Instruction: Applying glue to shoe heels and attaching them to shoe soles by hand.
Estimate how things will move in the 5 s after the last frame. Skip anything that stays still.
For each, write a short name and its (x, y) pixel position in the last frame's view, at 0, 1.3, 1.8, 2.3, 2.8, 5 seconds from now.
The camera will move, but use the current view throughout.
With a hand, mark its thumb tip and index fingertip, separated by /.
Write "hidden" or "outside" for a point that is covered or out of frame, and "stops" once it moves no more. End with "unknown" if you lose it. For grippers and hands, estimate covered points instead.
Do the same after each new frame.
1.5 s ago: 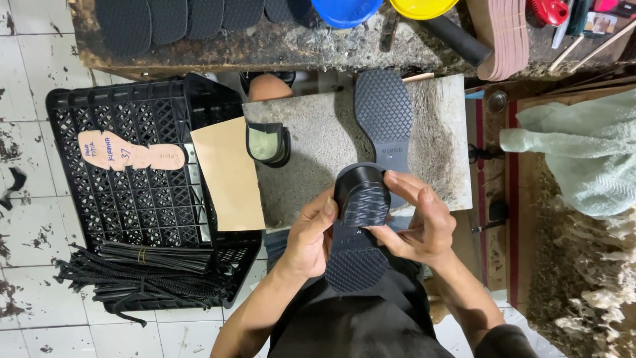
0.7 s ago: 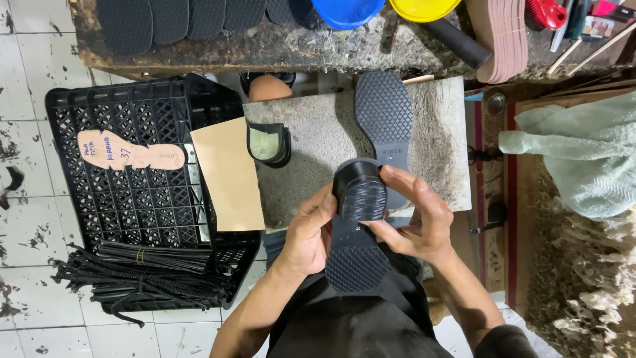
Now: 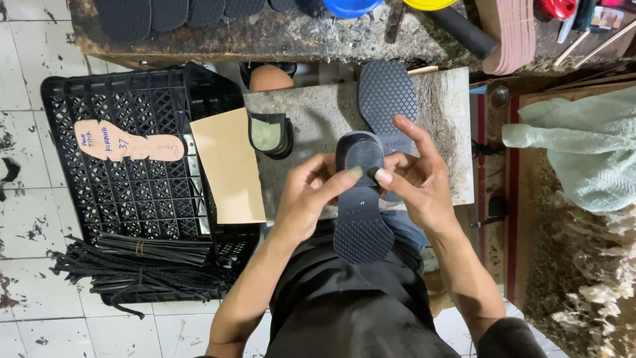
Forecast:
black textured shoe sole: (361, 204) (359, 199) (362, 208) (367, 182) (393, 139) outside
black block shoe heel: (361, 159) (356, 153) (362, 175) (367, 125) (400, 80) hidden
left hand: (358, 174)/(352, 163) (357, 170)/(348, 158) (361, 201)/(349, 179) (370, 142)/(360, 136) (401, 151)/(382, 108) unknown
right hand: (380, 176)/(399, 117) (369, 174)/(386, 115) (377, 201)/(410, 122) (380, 147)/(401, 92) (413, 99)/(443, 43) outside

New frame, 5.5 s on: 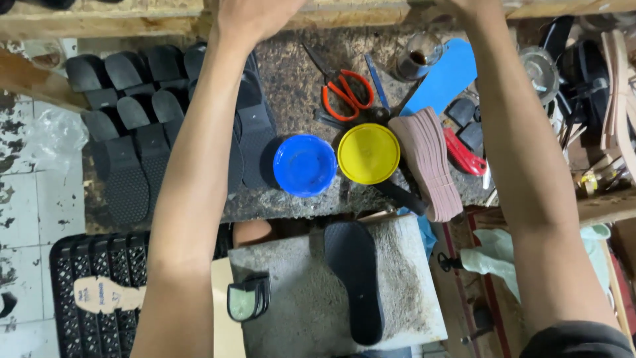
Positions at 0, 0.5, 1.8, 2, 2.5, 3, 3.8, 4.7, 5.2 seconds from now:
black block shoe heel: (243, 302) (243, 302) (319, 343) (314, 324) (330, 322) (334, 328) (321, 339) (326, 343) (317, 342)

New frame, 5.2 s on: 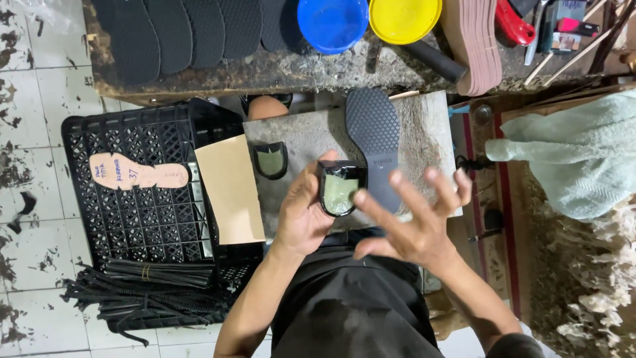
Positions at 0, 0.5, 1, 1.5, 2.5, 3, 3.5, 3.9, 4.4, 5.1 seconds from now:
black block shoe heel: (341, 188) (352, 189) (361, 201) (402, 182) (411, 175) (386, 188) (372, 186) stops
black textured shoe sole: (378, 151) (378, 151) (378, 151) (382, 150) (355, 194) (352, 225) (363, 222) stops
left hand: (314, 175)/(333, 153) (326, 174)/(348, 155) (345, 187)/(361, 158) (374, 192)/(362, 188) (328, 185)/(321, 182) (339, 188)/(365, 186) (345, 182)/(362, 174) (349, 183)/(364, 179) (348, 183)/(365, 175) (351, 188)/(367, 179)
right hand: (353, 257)/(356, 197) (362, 267)/(344, 219) (408, 205)/(390, 162) (421, 193)/(414, 131) (435, 180)/(429, 126) (394, 207)/(415, 142) (365, 209)/(425, 165) (367, 206)/(425, 164) (364, 205)/(420, 163) (369, 207)/(416, 172)

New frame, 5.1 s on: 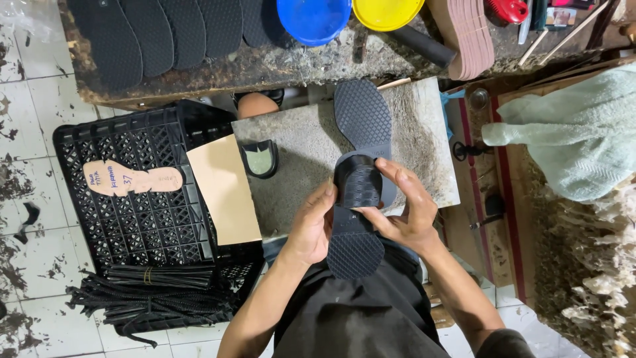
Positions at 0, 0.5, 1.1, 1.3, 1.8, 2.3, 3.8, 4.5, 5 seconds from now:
black block shoe heel: (358, 182) (359, 180) (354, 175) (351, 167) (359, 178) (358, 178) (359, 158) (362, 174) (362, 152)
black textured shoe sole: (355, 219) (355, 217) (353, 218) (351, 214) (357, 217) (357, 215) (361, 209) (360, 208) (358, 199)
left hand: (338, 186)/(354, 176) (336, 185)/(353, 178) (334, 177)/(352, 172) (330, 170)/(349, 166) (337, 183)/(352, 178) (334, 181)/(351, 175) (361, 169)/(354, 164) (362, 200)/(353, 178) (362, 169)/(357, 160)
right hand: (356, 205)/(400, 167) (357, 201)/(397, 165) (365, 203)/(416, 147) (376, 191)/(424, 137) (359, 201)/(399, 166) (360, 203)/(404, 163) (374, 169)/(386, 125) (374, 199)/(402, 126) (375, 172)/(395, 119)

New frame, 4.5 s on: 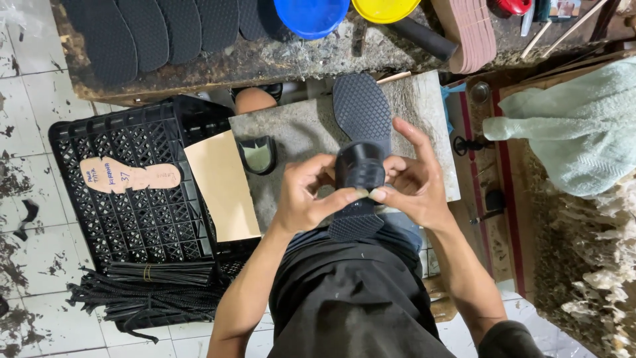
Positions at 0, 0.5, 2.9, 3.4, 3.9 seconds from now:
black block shoe heel: (360, 168) (359, 146) hidden hidden hidden
black textured shoe sole: (358, 203) (356, 193) outside outside outside
left hand: (359, 194)/(350, 172) (359, 162)/(354, 153) outside outside outside
right hand: (372, 194)/(400, 119) (373, 166)/(394, 111) unknown

